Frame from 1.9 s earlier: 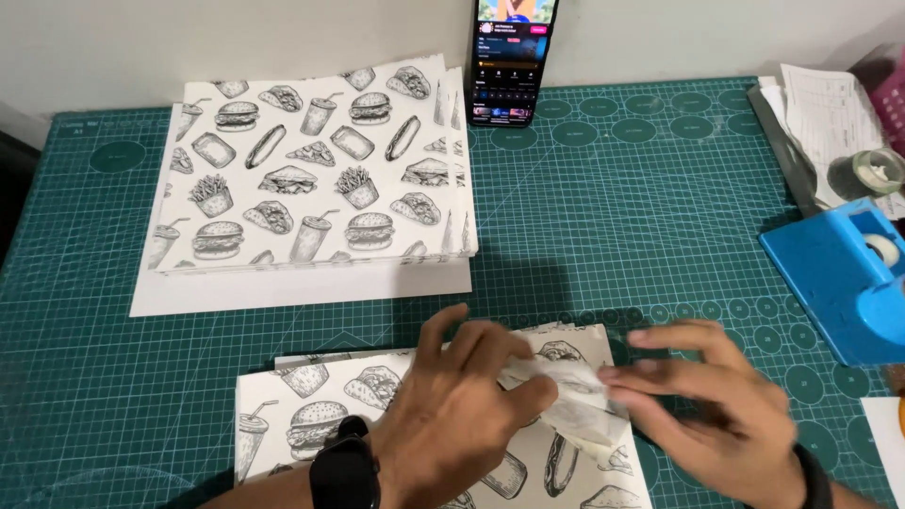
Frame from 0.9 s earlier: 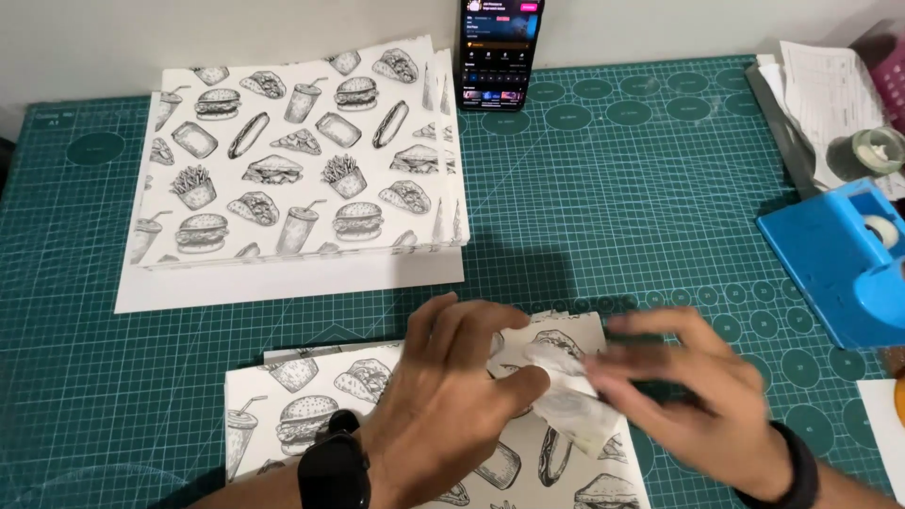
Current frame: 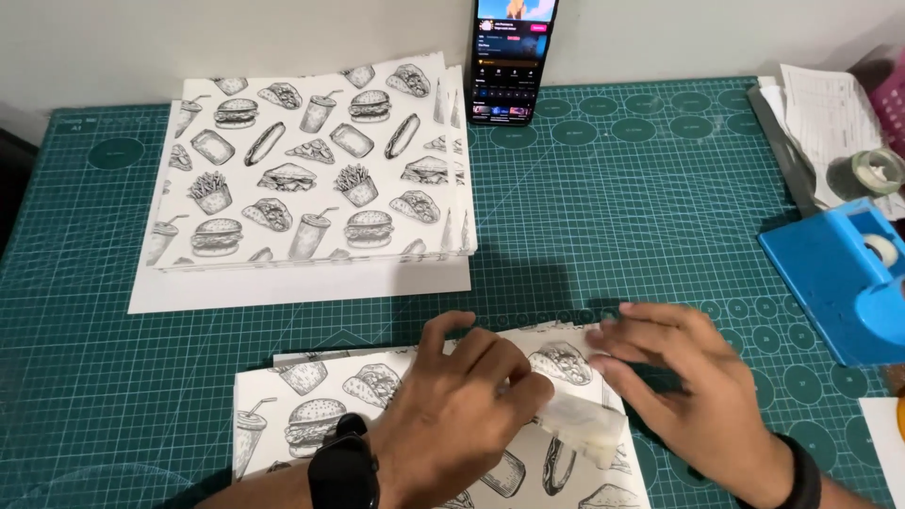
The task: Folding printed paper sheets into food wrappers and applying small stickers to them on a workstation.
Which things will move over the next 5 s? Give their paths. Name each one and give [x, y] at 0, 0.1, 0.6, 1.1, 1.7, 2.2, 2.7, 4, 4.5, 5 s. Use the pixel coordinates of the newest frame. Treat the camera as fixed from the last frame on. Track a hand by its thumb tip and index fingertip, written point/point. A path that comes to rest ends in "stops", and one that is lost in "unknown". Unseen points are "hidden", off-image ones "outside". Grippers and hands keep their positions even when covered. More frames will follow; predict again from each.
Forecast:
left hand: [506, 387]/[529, 393] [510, 387]/[537, 390] [504, 381]/[525, 389] [513, 384]/[536, 385] [505, 383]/[527, 392] [509, 383]/[529, 388] [488, 384]/[541, 371] [504, 382]/[530, 390] [504, 383]/[529, 390] [490, 383]/[536, 375]
right hand: [599, 372]/[602, 335] [600, 372]/[603, 337] [598, 368]/[603, 333] [599, 373]/[608, 328] [599, 363]/[610, 328] [595, 368]/[595, 340] [608, 366]/[616, 323] [595, 374]/[600, 338] [599, 366]/[601, 333] [605, 371]/[612, 325]

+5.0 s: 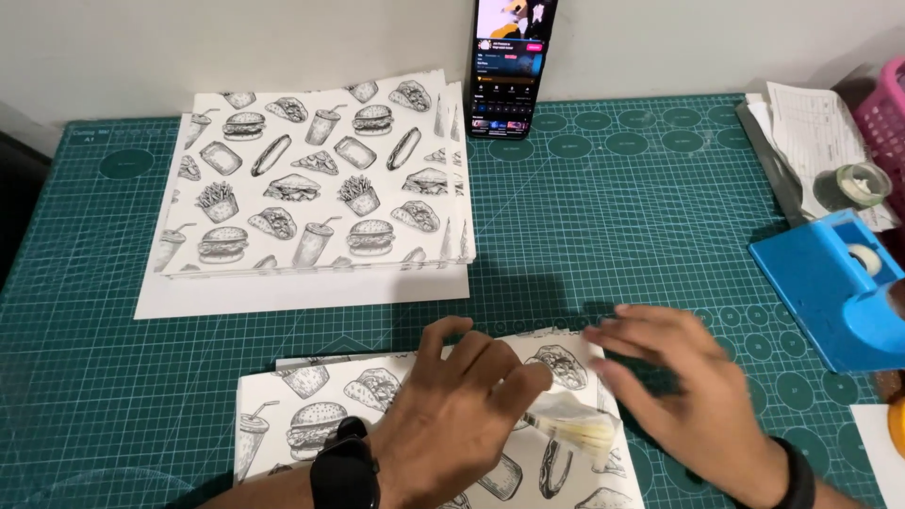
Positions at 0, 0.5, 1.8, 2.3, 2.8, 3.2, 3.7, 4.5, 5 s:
left hand: [488, 385]/[533, 377] [488, 388]/[535, 392] [497, 382]/[536, 380] [529, 394]/[533, 394] [510, 391]/[539, 393] [535, 404]/[534, 405] [526, 394]/[525, 400] [499, 392]/[523, 399] [519, 389]/[526, 396]
right hand: [600, 374]/[606, 329] [624, 369]/[624, 347] [610, 371]/[603, 343] [595, 393]/[612, 383] [590, 376]/[591, 353] [622, 389]/[623, 380] [586, 385]/[601, 370] [593, 392]/[596, 368] [587, 381]/[591, 345]

